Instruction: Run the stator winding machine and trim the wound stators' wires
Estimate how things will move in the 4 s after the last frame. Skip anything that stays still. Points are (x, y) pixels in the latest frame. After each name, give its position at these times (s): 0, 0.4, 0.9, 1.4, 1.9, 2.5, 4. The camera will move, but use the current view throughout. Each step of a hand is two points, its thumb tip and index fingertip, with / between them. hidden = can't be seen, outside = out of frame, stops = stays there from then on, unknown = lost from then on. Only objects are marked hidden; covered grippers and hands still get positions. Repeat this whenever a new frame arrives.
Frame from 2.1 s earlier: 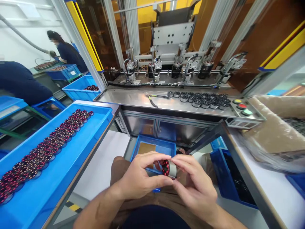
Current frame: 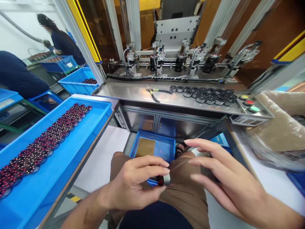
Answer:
wound stator with red wire: (163, 180) (156, 174) (132, 154) (127, 150) (133, 150) (147, 155) (153, 162)
green and black wire cutters: (154, 94) (154, 94) (154, 94) (154, 93) (168, 149) (167, 178) (166, 177)
left hand: (163, 187)/(173, 175) (157, 182)/(164, 166) (135, 165)/(135, 147) (129, 159)/(129, 144) (137, 158)/(135, 143) (152, 164)/(150, 147) (152, 171)/(154, 159)
right hand: (192, 179)/(187, 171) (180, 180)/(168, 177) (154, 97)/(156, 89) (152, 95)/(154, 91) (167, 162)/(165, 146) (172, 190)/(163, 169) (171, 189)/(162, 166)

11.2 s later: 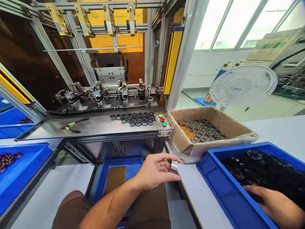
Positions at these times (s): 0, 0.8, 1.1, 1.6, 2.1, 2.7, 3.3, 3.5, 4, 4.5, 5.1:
steel stator core: (174, 167) (218, 203) (215, 207) (215, 211) (215, 210) (220, 215) (199, 195) (203, 193) (213, 208) (212, 211) (220, 218)
black plastic end cap: hidden (228, 208) (223, 214) (228, 221) (232, 223) (221, 221) (194, 189) (197, 191) (205, 205) (204, 208) (212, 218)
black plastic end cap: hidden hidden hidden hidden hidden hidden hidden (235, 204) (222, 212) (221, 217) (228, 226)
left hand: (183, 182)/(180, 162) outside/(226, 198) outside/(222, 201) outside/(221, 204) outside/(218, 201) (224, 227)/(235, 212) (209, 212)/(204, 179) (211, 209)/(211, 187) outside/(225, 199) outside/(221, 205) outside/(239, 212)
right hand: (245, 191)/(234, 187) (237, 224)/(234, 203) (232, 223)/(226, 208) outside/(232, 218) outside/(228, 213) (234, 202)/(224, 183) (244, 174)/(245, 175) (237, 196)/(245, 198) (233, 227)/(227, 222) (232, 228)/(225, 213) (232, 223)/(225, 189)

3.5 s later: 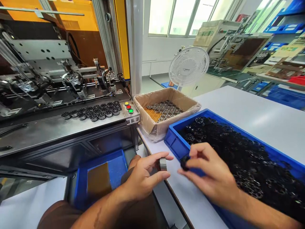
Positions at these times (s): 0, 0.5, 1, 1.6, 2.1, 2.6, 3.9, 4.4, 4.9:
steel stator core: (163, 165) (170, 174) (170, 177) (173, 181) (122, 142) (56, 121) stops
black plastic end cap: (158, 165) (165, 174) (165, 176) (169, 183) hidden hidden hidden hidden hidden
black plastic end cap: (185, 163) (176, 174) (175, 179) (179, 184) hidden hidden hidden hidden hidden
steel stator core: hidden hidden hidden hidden hidden hidden hidden (167, 135) (179, 172)
black plastic end cap: hidden hidden hidden hidden hidden hidden hidden (191, 142) (186, 176)
left hand: (169, 175)/(169, 157) (184, 191)/(178, 162) (183, 201)/(177, 167) (180, 195)/(187, 167) (125, 146)/(123, 136) (62, 125)/(60, 119) (167, 110)/(165, 107) (175, 143)/(174, 130) (190, 202)/(184, 165)
right hand: (186, 156)/(190, 156) (184, 181)/(179, 181) (183, 183)/(176, 175) (184, 177)/(179, 154) unknown

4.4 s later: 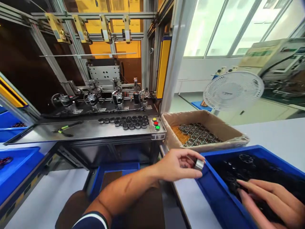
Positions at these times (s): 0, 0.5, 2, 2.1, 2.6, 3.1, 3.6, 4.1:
steel stator core: (199, 165) (214, 217) (208, 213) (208, 214) (206, 214) (207, 215) stops
black plastic end cap: (234, 185) (224, 227) (217, 221) (217, 222) (215, 223) (216, 223) stops
left hand: (210, 178)/(209, 161) outside/(221, 212) outside/(216, 207) outside/(215, 207) outside/(214, 207) outside/(216, 208) outside/(216, 209) (209, 223)/(210, 208)
right hand: (243, 193)/(237, 183) outside/(227, 221) outside/(220, 212) outside/(218, 212) outside/(217, 213) outside/(218, 214) outside/(219, 218) outside/(213, 200)

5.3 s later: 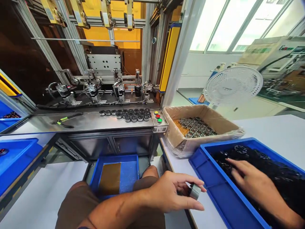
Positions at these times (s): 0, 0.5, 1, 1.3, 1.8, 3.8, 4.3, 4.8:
steel stator core: (195, 191) (211, 200) (207, 197) (207, 197) (206, 197) hidden hidden hidden
black plastic end cap: (190, 190) (204, 196) (201, 194) (201, 194) (200, 193) hidden hidden hidden
black plastic end cap: hidden (223, 206) (216, 202) (215, 202) (214, 203) hidden hidden hidden
left hand: (212, 222)/(207, 187) outside/(219, 193) (223, 228)/(217, 190) outside/(216, 190) outside/(216, 190) unknown
right hand: (232, 164)/(229, 159) (233, 209)/(225, 199) (225, 213)/(220, 196) (223, 213)/(218, 197) (223, 211)/(218, 198) (237, 183)/(221, 175) (239, 187)/(224, 182) unknown

